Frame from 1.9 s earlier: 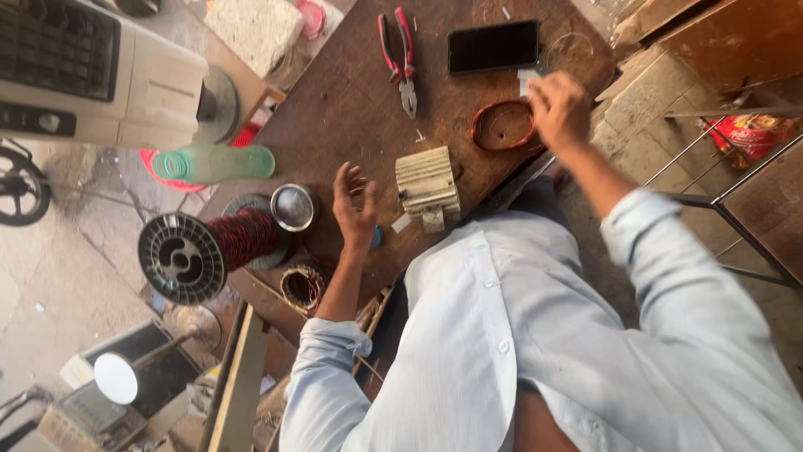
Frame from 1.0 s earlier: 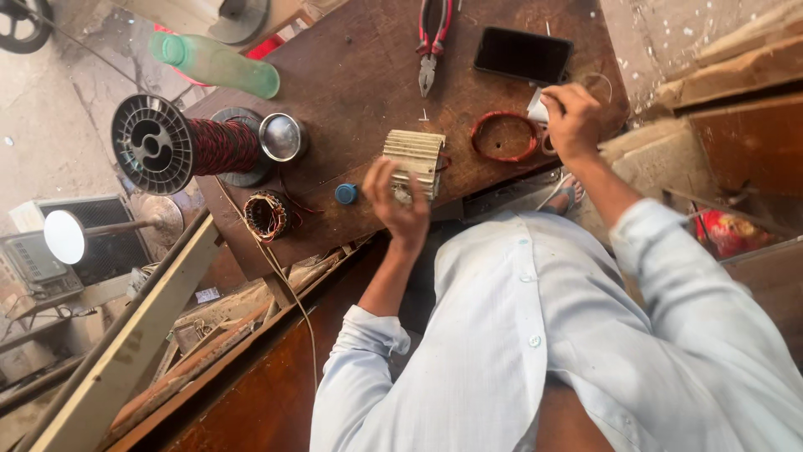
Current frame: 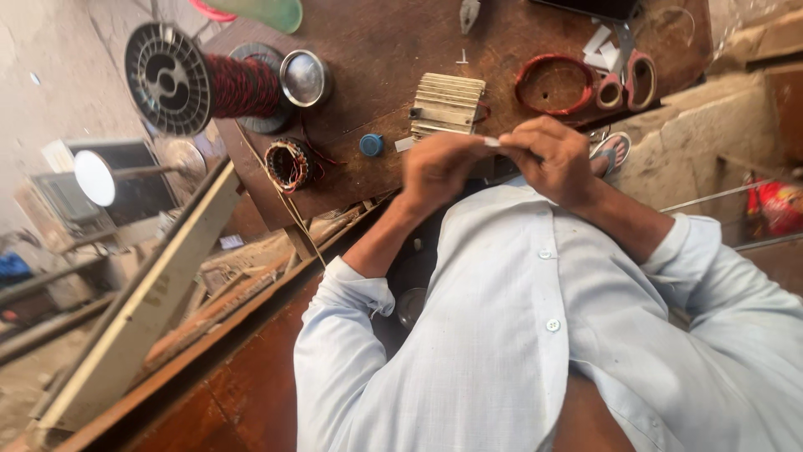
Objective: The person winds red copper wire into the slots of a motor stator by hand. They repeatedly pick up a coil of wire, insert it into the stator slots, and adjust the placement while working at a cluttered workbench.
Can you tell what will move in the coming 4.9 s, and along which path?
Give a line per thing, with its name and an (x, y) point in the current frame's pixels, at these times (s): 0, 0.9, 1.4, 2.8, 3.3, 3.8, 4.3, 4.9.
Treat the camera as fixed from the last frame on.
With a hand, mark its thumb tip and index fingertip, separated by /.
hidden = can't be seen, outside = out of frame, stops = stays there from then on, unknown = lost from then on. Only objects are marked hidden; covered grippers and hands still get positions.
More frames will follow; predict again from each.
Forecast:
ribbed metal motor stator housing: (448, 105) (490, 83) (493, 90) (469, 98) (472, 100) (466, 101) (459, 105) (476, 76)
left hand: (474, 150)/(479, 143) (420, 89)/(422, 73) (427, 83)/(434, 73) (442, 116)/(446, 89) (443, 115)/(446, 90) (440, 117)/(445, 97) (441, 119)/(446, 97) (423, 119)/(429, 86)
right hand: (506, 143)/(509, 133) (508, 89)/(512, 93) (501, 88)/(511, 87) (513, 110)/(507, 97) (483, 111)/(509, 116) (485, 113)/(502, 116) (509, 149)/(521, 139) (492, 130)/(486, 128)

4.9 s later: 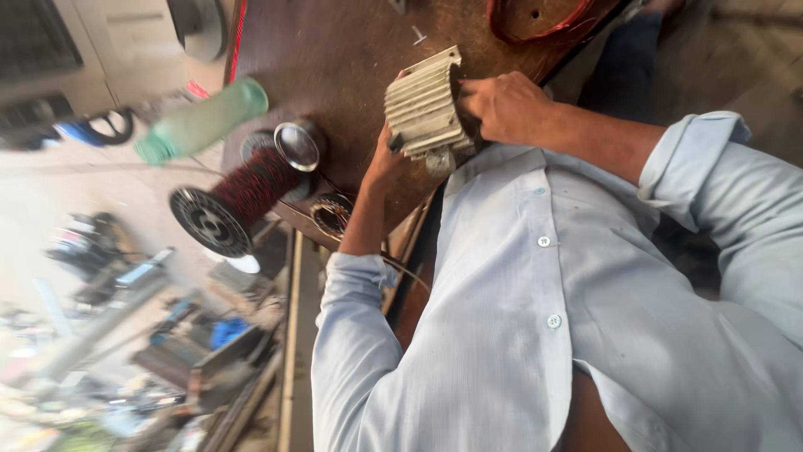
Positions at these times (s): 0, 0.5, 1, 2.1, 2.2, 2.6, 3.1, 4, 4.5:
ribbed metal motor stator housing: (425, 107) (426, 109) (441, 113) (449, 107) (448, 112) (448, 114) (449, 118) (444, 126) (439, 129)
left hand: (418, 137)/(408, 101) (422, 145)/(407, 98) (404, 101)/(416, 85) (455, 143)/(423, 86) (418, 107)/(417, 93) (415, 112)/(417, 94) (437, 131)/(421, 105) (434, 165)/(428, 149) (434, 194)/(433, 174)
right hand: (484, 116)/(479, 115) (471, 126)/(471, 121) (487, 131)/(476, 121) (483, 122)/(481, 120) (478, 123)/(480, 114) (490, 122)/(482, 111) (492, 124)/(475, 112) (485, 121)/(473, 104) (482, 121)/(474, 113)

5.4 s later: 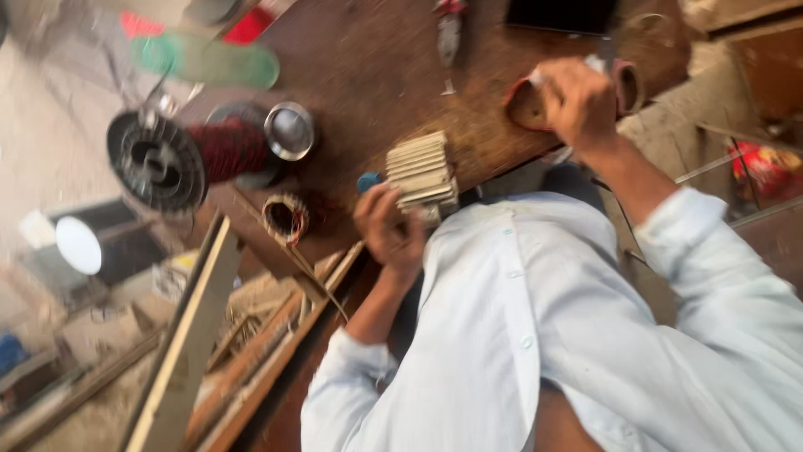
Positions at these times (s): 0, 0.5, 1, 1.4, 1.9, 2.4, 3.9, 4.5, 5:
ribbed metal motor stator housing: (422, 172) (422, 172) (422, 172) (416, 152) (408, 150) (409, 142) (392, 139) (406, 147) (408, 147)
white insulation paper strip: (536, 78) (448, 175) (462, 189) hidden hidden hidden hidden hidden hidden
left hand: (415, 198)/(394, 179) (446, 183)/(445, 172) (422, 201)/(423, 199) (407, 210)/(393, 176) (389, 182)/(379, 183) (393, 187)/(382, 180) (392, 161)/(396, 151) (423, 195)/(410, 183) (427, 191)/(417, 172)
right hand: (537, 79)/(538, 70) (452, 194)/(448, 171) (474, 186)/(471, 178) (465, 166)/(461, 164) (467, 162)/(465, 158) (468, 159)/(467, 157) (430, 158)/(424, 127) (437, 192)/(428, 182) (437, 191)/(428, 174)

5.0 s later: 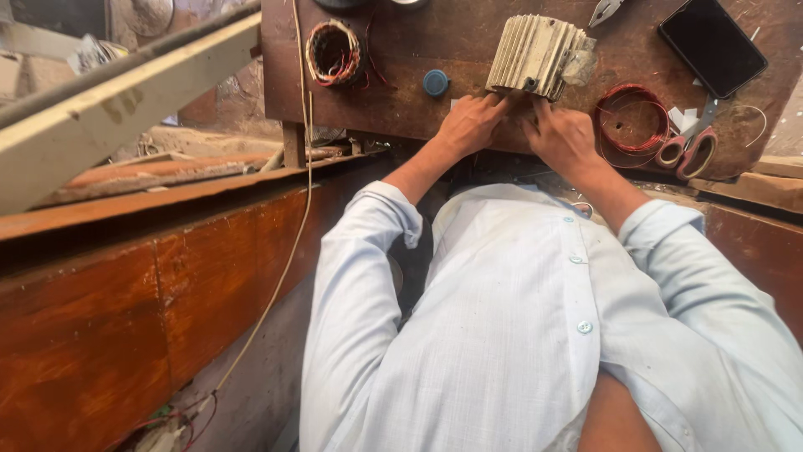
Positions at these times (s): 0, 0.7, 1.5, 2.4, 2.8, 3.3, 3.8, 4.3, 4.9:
ribbed metal motor stator housing: (538, 56) (536, 56) (528, 60) (530, 46) (511, 51) (519, 53) (514, 44) (516, 46) (506, 49)
left hand: (502, 118)/(514, 92) (501, 111)/(503, 109) (512, 92)/(479, 60) (516, 104)/(478, 84) (573, 84)/(528, 71) (494, 23)/(480, 6) (508, 113)/(509, 84) (504, 106)/(512, 82) (508, 93)/(460, 80)
right hand: (523, 120)/(531, 97) (533, 103)/(534, 104) (531, 95)/(567, 65) (566, 85)/(595, 54) (510, 31)/outside (549, 99)/(556, 71) (538, 103)/(544, 96) (528, 85)/(537, 82) (538, 78)/(558, 36)

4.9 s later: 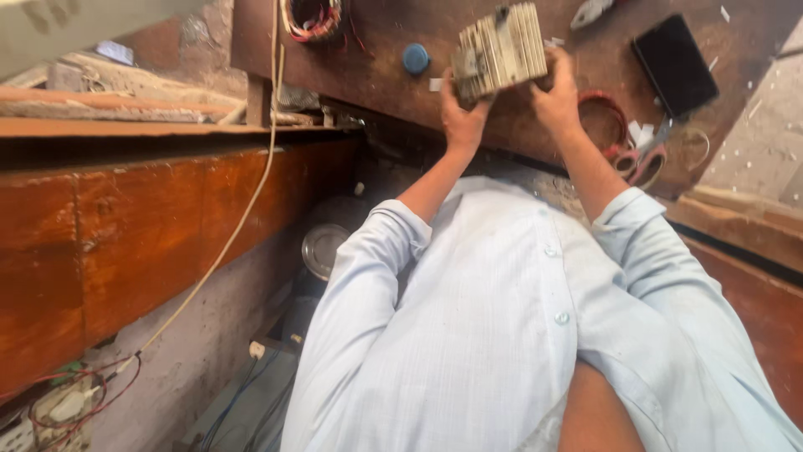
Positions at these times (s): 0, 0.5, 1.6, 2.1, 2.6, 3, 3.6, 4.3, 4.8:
ribbed metal motor stator housing: (499, 51) (504, 64) (539, 87) (530, 95) (545, 88) (529, 74) stops
red copper wire coil: (601, 123) (601, 123) (601, 123) (601, 123) (601, 123) (577, 119) (561, 148) (558, 158) (549, 151)
left hand: (494, 95)/(450, 74) (488, 91)/(456, 70) (512, 87)/(521, 72) (500, 83)/(497, 92) (500, 72)/(496, 74) (532, 184)/(526, 182) (584, 156)/(585, 149) (555, 141)/(563, 146) (564, 146)/(564, 146)
right hand: (524, 86)/(549, 49) (519, 73)/(532, 51) (567, 103)/(574, 103) (564, 117)/(571, 129) (588, 124)/(599, 127) (585, 136)/(595, 136) (618, 144)/(616, 141) (589, 156)/(608, 135) (581, 140)/(570, 150)

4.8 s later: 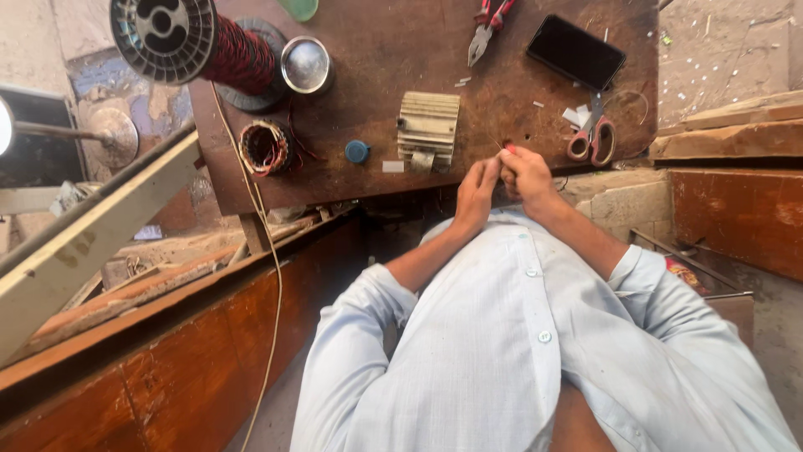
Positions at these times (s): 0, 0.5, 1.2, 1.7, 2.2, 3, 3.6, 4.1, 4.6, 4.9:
red copper wire coil: (507, 159) (503, 171) (499, 176) (512, 170) (508, 160) (509, 163) (519, 167) (513, 174) (495, 184) (496, 198)
left hand: (492, 163)/(497, 161) (481, 154)/(488, 165) (478, 151)/(483, 167) (484, 147)/(491, 163) (479, 140)/(489, 154) (475, 143)/(485, 158) (502, 161)/(504, 162) (484, 158)/(491, 168) (472, 191)/(483, 199) (463, 184)/(471, 193)
right hand: (506, 151)/(503, 163) (507, 211)/(510, 199) (542, 80)/(530, 70) (524, 206)/(516, 195) (526, 153)/(522, 154) (540, 153)/(530, 125) (546, 147)/(541, 135) (534, 165)/(527, 143) (503, 160)/(495, 143) (503, 192)/(487, 186)

